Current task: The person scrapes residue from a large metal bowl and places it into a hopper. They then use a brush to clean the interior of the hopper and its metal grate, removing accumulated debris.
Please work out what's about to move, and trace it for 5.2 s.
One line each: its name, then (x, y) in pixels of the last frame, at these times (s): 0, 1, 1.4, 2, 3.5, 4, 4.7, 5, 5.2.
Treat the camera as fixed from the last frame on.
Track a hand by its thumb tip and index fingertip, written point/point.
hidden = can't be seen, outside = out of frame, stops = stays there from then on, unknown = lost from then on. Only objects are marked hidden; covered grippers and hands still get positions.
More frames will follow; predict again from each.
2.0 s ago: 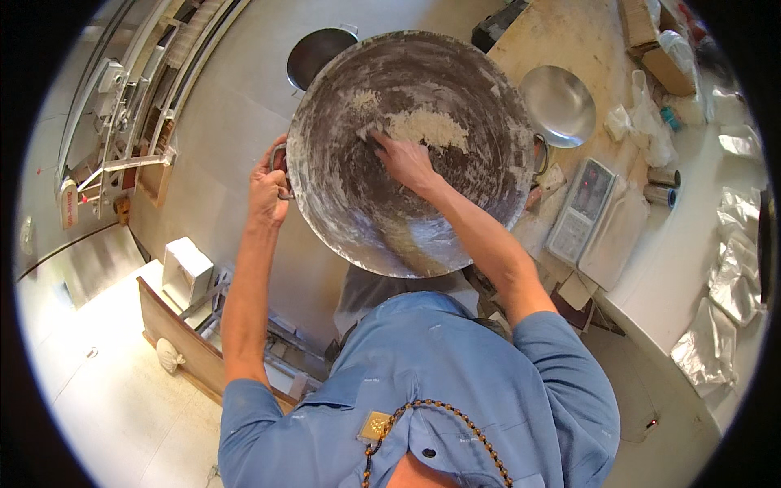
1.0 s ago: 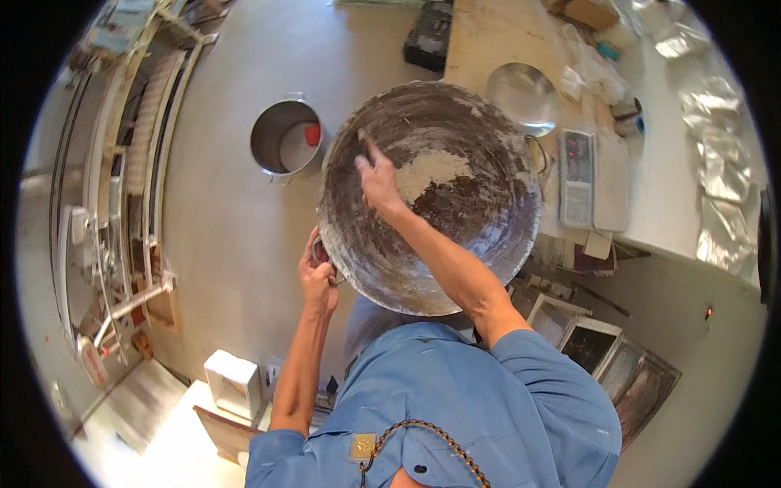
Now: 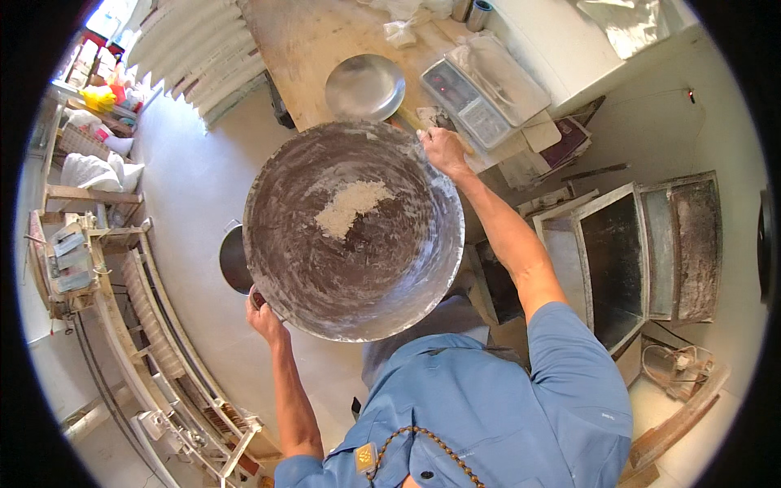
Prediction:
large metal bowl with handles: (354, 229) (683, 295) (701, 333) (591, 258) (284, 258) (306, 258) stops
left hand: (266, 303)/(258, 284) (595, 220)/(593, 235) (646, 243)/(646, 247) (411, 311)/(399, 311) (309, 321)/(302, 311) (317, 315)/(320, 312) (321, 319)/(323, 319) (314, 308)/(323, 304) (305, 313)/(311, 310)
right hand: (422, 131)/(431, 142) (705, 365)/(696, 376) (708, 420)/(708, 416) (698, 284)/(689, 296) (599, 338)/(598, 347) (633, 343)/(625, 350) (627, 369)/(625, 373) (623, 360)/(621, 365) (635, 351)/(634, 355)

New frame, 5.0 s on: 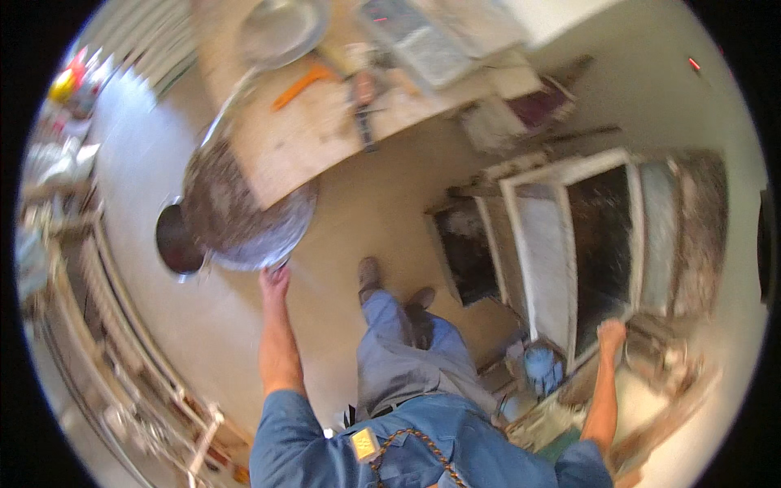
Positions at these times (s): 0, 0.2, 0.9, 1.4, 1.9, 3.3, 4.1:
hinged metal hopper lid: (683, 234) (683, 234) (683, 234) (683, 234) (683, 234) (683, 234) (593, 248)
left hand: (263, 262)/(273, 257) (254, 268)/(262, 265) (619, 280)/(615, 276) (649, 308)/(642, 311) (641, 279)/(635, 291) (621, 279)/(638, 244) (612, 288)/(616, 280)
right hand: (606, 321)/(603, 326) (621, 309)/(620, 313) (619, 305)/(638, 288) (626, 327)/(641, 312) (623, 321)/(632, 306) (707, 325)/(707, 315) (588, 344)/(590, 346)

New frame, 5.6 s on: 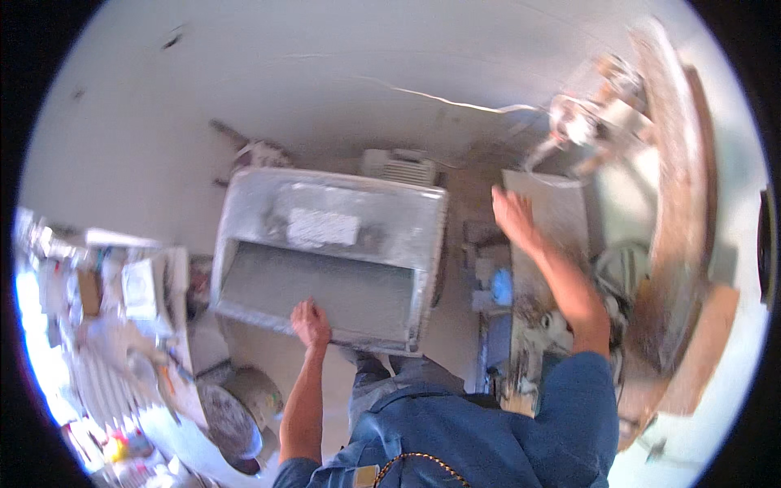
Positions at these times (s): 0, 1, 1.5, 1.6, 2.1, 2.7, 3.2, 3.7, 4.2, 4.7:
left hand: (316, 309)/(311, 300) (287, 412)/(290, 409) (299, 408)/(303, 405) (303, 406)/(306, 404) (360, 404)/(360, 400) (373, 412)/(374, 407) (349, 409)/(350, 404) (351, 394)/(352, 392) (402, 428)/(403, 421) (390, 436)/(389, 429)
right hand: (499, 199)/(498, 196) (403, 325)/(410, 311) (481, 403)/(471, 404) (514, 417)/(498, 415) (578, 447)/(555, 443) (559, 450)/(574, 433) (550, 442)/(574, 437) (574, 449)/(562, 432) (555, 460)/(570, 441) (558, 449)/(558, 435)

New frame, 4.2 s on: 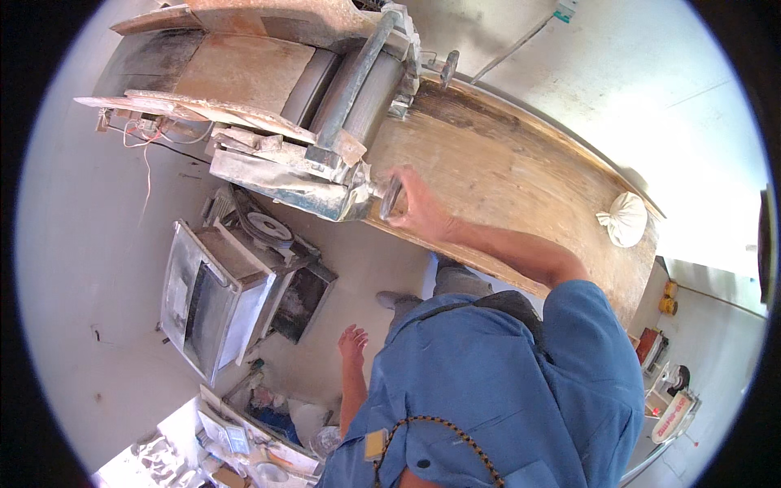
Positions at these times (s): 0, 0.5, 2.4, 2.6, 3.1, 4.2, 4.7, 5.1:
narrow scraper knife with pale handle: hidden hidden hidden hidden hidden hidden (403, 105) (431, 214)
left hand: (351, 329)/(354, 324) (357, 344)/(359, 339) (360, 338)/(362, 333) (362, 337)/(363, 332) (364, 342)/(367, 336) (367, 341)/(368, 336) (375, 349)/(376, 344) (370, 357)/(372, 351)
right hand: (383, 210)/(388, 174) (378, 199)/(379, 188) (436, 86)/(442, 54) (455, 53)/(442, 71) (436, 73)/(439, 66) (410, 101)/(407, 105) (401, 99)/(397, 104) (432, 225)/(437, 231)

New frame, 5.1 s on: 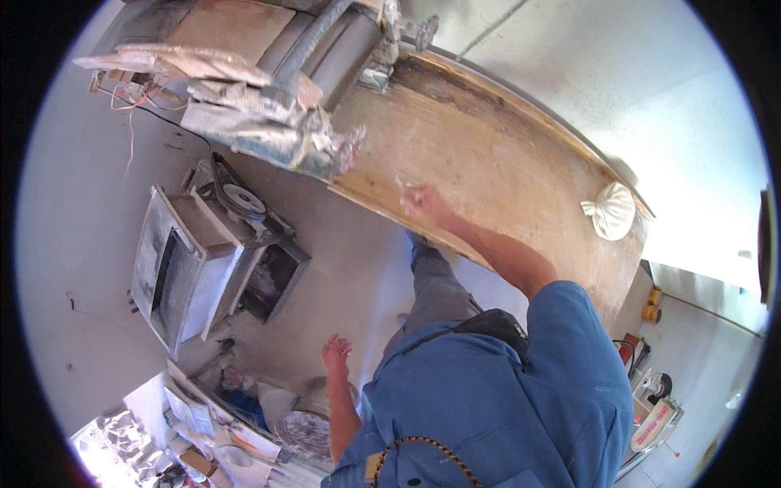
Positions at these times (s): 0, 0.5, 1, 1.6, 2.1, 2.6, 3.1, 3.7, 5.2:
narrow scraper knife with pale handle: (404, 189) (449, 342) (465, 355) (482, 369) hidden hidden hidden (233, 391) (216, 414)
shiny steel cylindrical cup: hidden hidden hidden (173, 421) (173, 421) (173, 421) (173, 421) (172, 418) (253, 444)
left hand: (334, 340)/(337, 334) (354, 402)/(356, 402) (405, 430)/(405, 425) (443, 463)/(443, 457) (437, 467)/(438, 463) (352, 447)/(350, 441) (250, 453)/(249, 450) (176, 420)/(171, 419) (261, 440)/(255, 451)
right hand: (405, 200)/(410, 208) (450, 347)/(451, 354) (547, 329)/(547, 324) (474, 370)/(475, 369) (471, 380)/(473, 375) (372, 349)/(376, 345) (268, 378)/(271, 373) (233, 395)/(234, 389) (220, 414)/(218, 410)

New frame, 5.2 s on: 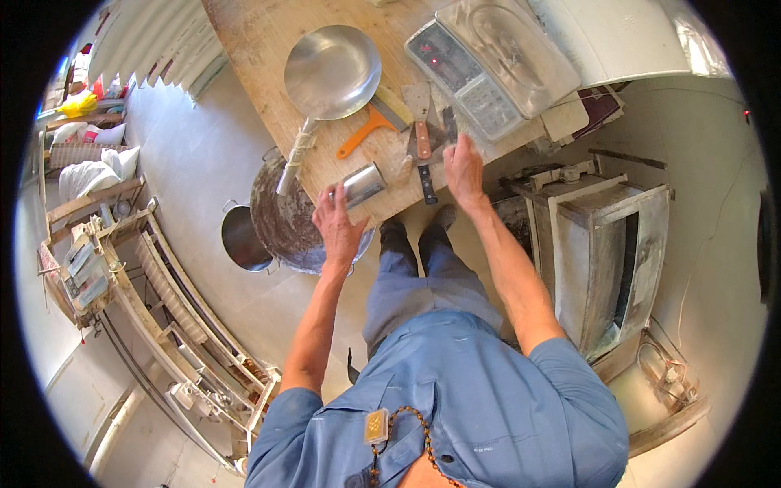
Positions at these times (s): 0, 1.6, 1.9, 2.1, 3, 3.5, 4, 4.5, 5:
narrow scraper knife with pale handle: (450, 127) (381, 246) (380, 247) (394, 219) (384, 219) (370, 248) (381, 228) (388, 214) (374, 239)
shiny steel cylindrical cup: (358, 187) (359, 200) (356, 199) (361, 198) (347, 199) (338, 204) (342, 207) (352, 189) (340, 197)
left hand: (365, 218)/(341, 186) (346, 197)/(366, 185) (343, 201)/(362, 186) (347, 216)/(367, 190) (341, 211)/(363, 197) (339, 227)/(350, 204) (341, 223)/(357, 199) (351, 200)/(370, 189) (338, 213)/(356, 198)
right hand: (447, 144)/(455, 142) (385, 240)/(386, 248) (383, 241)/(386, 251) (394, 234)/(398, 236) (383, 230)/(389, 232) (379, 243)/(382, 244) (383, 236)/(390, 240) (383, 229)/(389, 232) (376, 240)/(379, 249)

